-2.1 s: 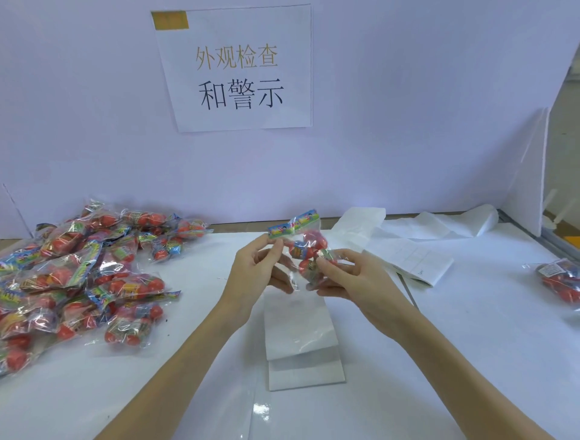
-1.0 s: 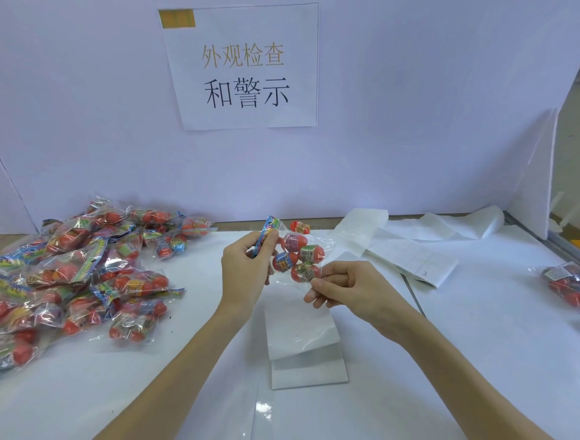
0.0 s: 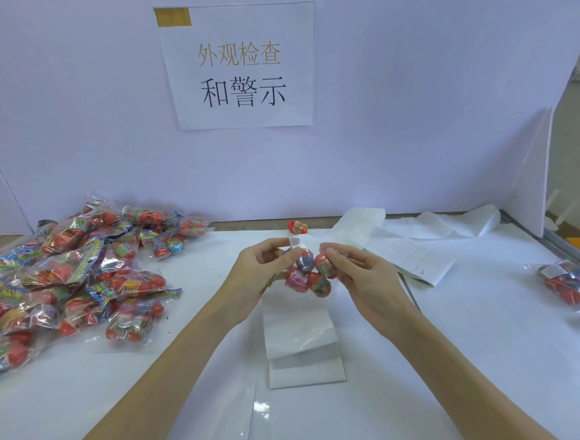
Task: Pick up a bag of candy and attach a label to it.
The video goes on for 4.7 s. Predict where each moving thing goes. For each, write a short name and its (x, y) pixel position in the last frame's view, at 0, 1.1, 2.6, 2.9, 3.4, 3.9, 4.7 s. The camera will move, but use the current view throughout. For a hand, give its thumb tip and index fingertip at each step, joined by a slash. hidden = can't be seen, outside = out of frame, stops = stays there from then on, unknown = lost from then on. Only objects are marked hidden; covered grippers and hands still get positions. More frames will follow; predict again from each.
clear bag of red candy eggs: (307, 270) (293, 266) (297, 270) (297, 268) (310, 244) (263, 223) (292, 248)
white folded strip of label paper: (300, 326) (300, 326) (300, 326) (300, 326) (300, 326) (299, 320) (303, 284)
left hand: (300, 251)/(299, 241) (272, 232)/(266, 243) (282, 245)/(288, 236) (278, 237)/(278, 228) (295, 252)/(303, 246) (281, 238)/(279, 219) (295, 243)/(305, 253)
right hand: (331, 253)/(322, 251) (314, 273)/(310, 278) (315, 261)/(314, 273) (323, 260)/(318, 274) (319, 255)/(323, 262) (309, 341)/(301, 307) (321, 269)/(314, 262)

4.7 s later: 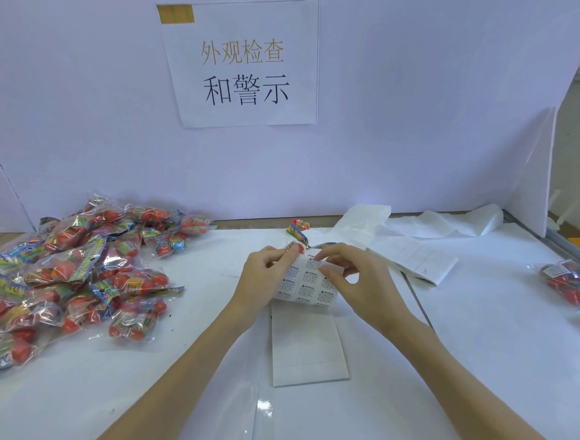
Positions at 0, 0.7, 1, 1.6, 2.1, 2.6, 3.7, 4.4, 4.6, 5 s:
clear bag of red candy eggs: (295, 247) (299, 248) (301, 249) (294, 245) (293, 237) (305, 241) (315, 244) (311, 247) (310, 247) (299, 264)
white folded strip of label paper: (306, 282) (309, 287) (313, 291) (305, 282) (306, 324) stops
small white warning label: hidden hidden hidden (311, 262) (330, 247) (320, 258) (322, 260) (318, 262) (321, 259) (314, 273)
left hand: (298, 242)/(308, 252) (301, 246)/(309, 261) (303, 249)/(309, 266) (284, 240)/(299, 259) (306, 251)/(303, 241) (294, 245)/(303, 230) (325, 256)/(295, 212) (316, 259)/(303, 234) (313, 257)/(302, 233) (297, 238)/(295, 241)
right hand: (325, 267)/(318, 261) (317, 271)/(314, 262) (319, 273)/(318, 272) (315, 265)/(307, 257) (333, 248)/(328, 231) (323, 257)/(326, 233) (321, 253)/(323, 246) (324, 254)/(321, 257) (329, 248)/(317, 253) (321, 265)/(312, 262)

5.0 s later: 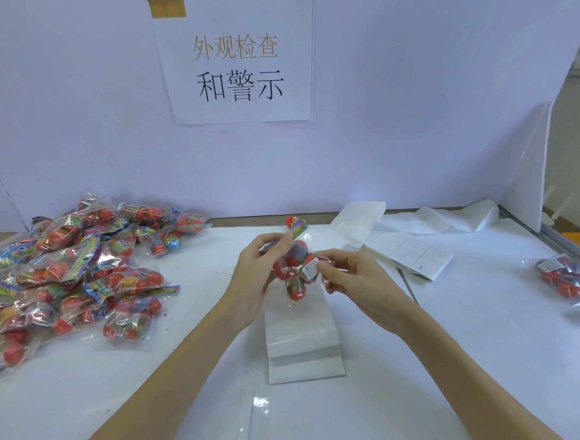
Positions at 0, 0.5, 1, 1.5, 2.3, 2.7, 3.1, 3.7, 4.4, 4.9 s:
clear bag of red and blue candy eggs: (162, 241) (162, 241) (162, 241) (162, 241) (162, 241) (162, 241) (196, 234) (303, 228) (314, 263) (340, 262)
clear bag of red candy eggs: (190, 222) (190, 222) (190, 222) (190, 222) (190, 222) (190, 222) (213, 220) (216, 231) stops
left hand: (293, 235)/(291, 239) (275, 227)/(271, 227) (292, 233)/(292, 250) (272, 231)/(279, 247) (278, 237)/(282, 244) (196, 255)/(171, 236) (211, 259)/(200, 257) (276, 228)/(284, 222) (289, 245)/(295, 251) (273, 232)/(280, 247)
right hand: (317, 263)/(307, 259) (303, 269)/(298, 260) (314, 262)/(310, 273) (313, 265)/(304, 272) (319, 262)/(318, 269) (410, 198)/(395, 192) (349, 229)/(330, 235) (335, 229)/(321, 226) (338, 234)/(321, 241) (353, 228)/(342, 251)

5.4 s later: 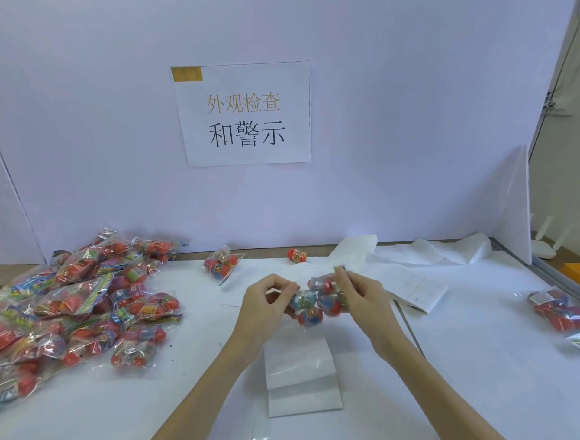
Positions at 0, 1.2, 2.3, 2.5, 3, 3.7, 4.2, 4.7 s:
clear bag of red and blue candy eggs: (317, 298) (306, 300) (297, 307) (296, 301) (317, 321) (307, 285) (302, 292) (292, 282)
left hand: (293, 285)/(294, 294) (291, 281)/(291, 279) (279, 271)/(282, 286) (272, 265)/(278, 283) (301, 281)/(309, 289) (292, 266)/(287, 271) (287, 275)/(290, 276) (270, 266)/(271, 264)
right hand: (335, 268)/(326, 287) (314, 292)/(310, 294) (321, 280)/(306, 291) (316, 294)/(310, 298) (320, 277)/(336, 313) (319, 286)/(319, 262) (329, 274)/(314, 287) (305, 306)/(300, 280)

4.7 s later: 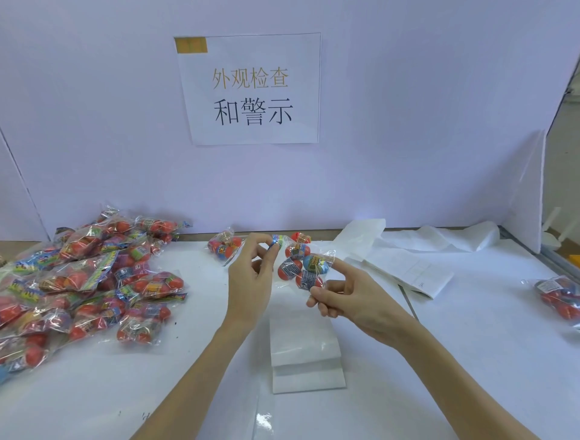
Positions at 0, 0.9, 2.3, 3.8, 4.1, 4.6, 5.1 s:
clear bag of red and blue candy eggs: (300, 262) (266, 246) (292, 265) (299, 264) (298, 263) (303, 262) (307, 262)
white folded strip of label paper: (304, 337) (311, 294) (313, 290) (308, 327) stops
small white warning label: hidden hidden (318, 277) (325, 264) (324, 270) (316, 277) (315, 276)
left hand: (276, 247)/(277, 245) (280, 258)/(285, 251) (309, 270)/(309, 273) (305, 260)/(302, 239) (301, 284)/(305, 242) (312, 273)/(308, 242) (316, 269)/(308, 236)
right hand: (310, 288)/(306, 262) (318, 292)/(326, 289) (324, 279)/(316, 271) (335, 261)/(338, 236) (333, 265)/(337, 240) (325, 274)/(329, 247) (317, 267)/(318, 272)

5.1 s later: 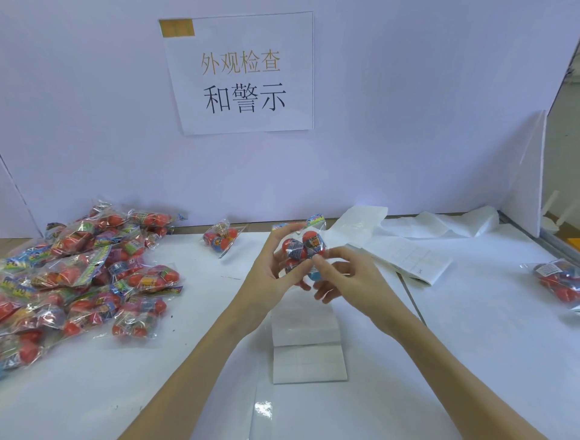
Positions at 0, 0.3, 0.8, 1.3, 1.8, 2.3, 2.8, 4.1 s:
clear bag of red and blue candy eggs: (304, 251) (301, 249) (300, 249) (346, 227) hidden hidden hidden hidden
clear bag of red candy eggs: (221, 237) (221, 237) (221, 237) (221, 237) (239, 239) (295, 249) (302, 276) (318, 290)
left hand: (313, 258)/(303, 224) (309, 257)/(300, 225) (311, 264)/(293, 224) (253, 241)/(250, 227) (252, 251)/(251, 237) (301, 257)/(286, 226) (295, 246)/(292, 263) (303, 256)/(305, 266)
right hand: (313, 256)/(315, 261) (318, 259)/(313, 265) (320, 258)/(311, 267) (359, 229)/(355, 239) (408, 212)/(384, 199) (317, 252)/(309, 248) (321, 252)/(305, 263) (324, 248)/(309, 268)

